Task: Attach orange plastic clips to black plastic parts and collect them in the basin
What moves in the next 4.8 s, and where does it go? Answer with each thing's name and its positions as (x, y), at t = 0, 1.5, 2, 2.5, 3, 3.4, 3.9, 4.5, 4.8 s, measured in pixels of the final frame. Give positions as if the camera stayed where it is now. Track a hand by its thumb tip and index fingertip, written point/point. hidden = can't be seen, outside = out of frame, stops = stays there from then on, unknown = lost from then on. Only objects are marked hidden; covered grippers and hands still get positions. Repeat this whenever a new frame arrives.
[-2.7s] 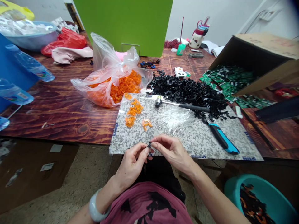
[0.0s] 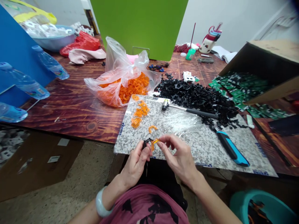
black plastic part: (147, 143) (149, 146) (149, 149) (151, 151) (151, 153) (152, 155) (153, 154) (155, 152) (158, 151)
orange plastic clip: (154, 144) (150, 148) (150, 151) (151, 153) (151, 155) (152, 158) (154, 156) (156, 154) (160, 155)
left hand: (148, 147)/(150, 153) (149, 151)/(151, 158) (148, 154)/(150, 162) (150, 157)/(152, 165) (149, 159)/(151, 168) (150, 160)/(152, 171) (150, 158)/(153, 165) (153, 158)/(156, 165) (153, 158)/(157, 148)
right hand: (161, 143)/(160, 143) (157, 149)/(155, 147) (155, 152)/(153, 147) (156, 154)/(154, 154) (156, 156)/(154, 158) (157, 157)/(154, 161) (156, 159)/(154, 156) (160, 156)/(158, 155) (165, 156)/(164, 153)

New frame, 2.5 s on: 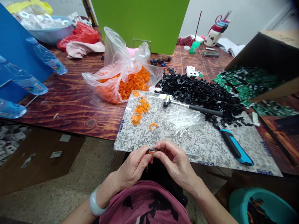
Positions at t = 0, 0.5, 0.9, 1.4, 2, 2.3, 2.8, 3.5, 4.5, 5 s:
black plastic part: (151, 149) (151, 152) (152, 153) (154, 152) (156, 150) (158, 149) (175, 146) (189, 145) hidden hidden
orange plastic clip: (152, 152) (152, 154) (152, 156) (154, 155) (156, 153) (160, 153) (176, 149) (191, 147) hidden hidden
thin metal rod: hidden hidden hidden hidden (149, 170) (151, 169) (155, 166) (153, 165) (159, 166) (158, 167)
left hand: (150, 156)/(152, 163) (149, 157)/(151, 166) (150, 159)/(152, 169) (150, 157)/(153, 163) (153, 156)/(156, 163) (153, 156)/(158, 146) (151, 153)/(158, 147) (147, 155)/(153, 152) (149, 155)/(152, 150) unknown
right hand: (156, 152)/(154, 153) (156, 155)/(154, 157) (157, 156)/(155, 159) (157, 157)/(155, 154) (160, 155)/(159, 153) (166, 154)/(165, 151) (180, 151)/(180, 149) (196, 148)/(195, 146) outside (231, 113)/(233, 110)

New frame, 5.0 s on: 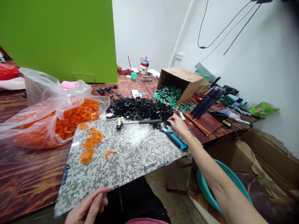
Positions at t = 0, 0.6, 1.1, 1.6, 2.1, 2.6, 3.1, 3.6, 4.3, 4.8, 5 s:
black plastic part: hidden (164, 122) (107, 168) (105, 167) (108, 173) (110, 173) (110, 174) (112, 174) (114, 174) stops
thin metal rod: (121, 202) (119, 205) (116, 207) (116, 204) (111, 211) (105, 217) (104, 218) (105, 217) (107, 213) hidden hidden
right hand: (168, 119)/(169, 117) (164, 121)/(164, 125) (113, 170)/(110, 170) (132, 159)/(130, 158) (150, 143)/(150, 143) (112, 183)/(108, 184) (112, 185)/(111, 188) (110, 183)/(114, 188) (116, 186)/(115, 187) (117, 185)/(115, 191) (116, 185)/(115, 190)

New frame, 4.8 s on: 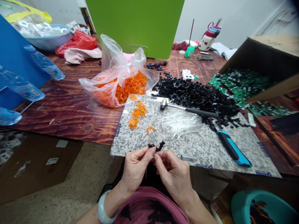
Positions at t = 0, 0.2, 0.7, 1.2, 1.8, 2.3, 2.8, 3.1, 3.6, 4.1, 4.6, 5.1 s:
black plastic part: (157, 147) (157, 147) (156, 147) (152, 148) (151, 153) (152, 158) (151, 156) (151, 154) (150, 155) (150, 154) (153, 155) (153, 154)
left hand: (154, 150)/(158, 156) (154, 150)/(159, 155) (153, 150)/(157, 154) (151, 151)/(151, 161) (150, 157)/(148, 170) (150, 159)/(151, 172) (154, 161)/(150, 169) (155, 160)/(151, 174) (150, 155)/(147, 168) (152, 157)/(150, 170) (153, 161)/(151, 172) (153, 154)/(152, 167)
right hand: (158, 157)/(155, 161) (157, 157)/(155, 161) (155, 158)/(154, 160) (157, 155)/(157, 153) (158, 160)/(155, 160) (157, 168)/(156, 160) (158, 166)/(154, 167) (158, 164)/(155, 163) (154, 164)/(155, 156) (156, 161)/(155, 158) (157, 163)/(157, 165) (161, 155)/(157, 162)

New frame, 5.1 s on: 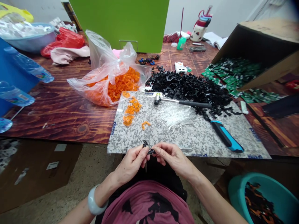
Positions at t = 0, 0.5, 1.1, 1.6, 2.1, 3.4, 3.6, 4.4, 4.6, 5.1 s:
black plastic part: (148, 148) (148, 148) (149, 139) (152, 141) (151, 142) (155, 144) (154, 144) (143, 143) (138, 146) (133, 138)
thin metal rod: (146, 167) (146, 168) (146, 166) (146, 168) (147, 168) (147, 167) (147, 167) (139, 170) (136, 171) (130, 171)
left hand: (148, 148)/(148, 161) (148, 147)/(147, 161) (150, 144)/(155, 144) (151, 143)/(155, 149) (150, 144)/(153, 155) (151, 142)/(152, 154) (151, 143)/(152, 154) (141, 147)/(144, 153) (140, 149)/(142, 158) (128, 139)/(134, 147)
right hand: (156, 149)/(152, 156) (154, 153)/(151, 154) (152, 150)/(149, 150) (158, 138)/(155, 140) (157, 140)/(156, 146) (157, 138)/(155, 146) (155, 141)/(155, 149) (144, 138)/(148, 147) (136, 143)/(141, 149) (145, 124)/(146, 123)

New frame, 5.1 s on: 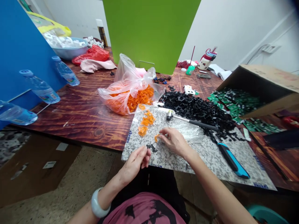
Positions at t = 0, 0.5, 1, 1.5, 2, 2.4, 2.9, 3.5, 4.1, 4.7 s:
black plastic part: (151, 147) (149, 144) (151, 145) (152, 145) (153, 146) (154, 147) (156, 152) (157, 155) (165, 160) (266, 221)
orange plastic clip: (158, 137) (159, 140) (154, 146) (154, 147) (153, 148) (155, 149) (157, 154) (157, 157) (165, 162) outside
thin metal rod: (149, 179) (148, 178) (151, 176) hidden hidden hidden (152, 175) (152, 177) (155, 180) hidden
left hand: (149, 148)/(151, 156) (142, 141)/(150, 151) (147, 144)/(154, 154) (153, 151)/(154, 158) (154, 152)/(154, 160) (155, 152)/(154, 161) (156, 157)/(155, 167) (156, 160)/(154, 171) (161, 164)/(166, 165) (157, 155)/(161, 151)
right hand: (159, 136)/(160, 136) (162, 137)/(163, 138) (160, 145)/(158, 145) (159, 148)/(157, 146) (159, 149)/(156, 148) (160, 150)/(157, 148) (160, 154)/(157, 152) (162, 156)/(159, 158) (168, 165)/(165, 160) (263, 223)/outside

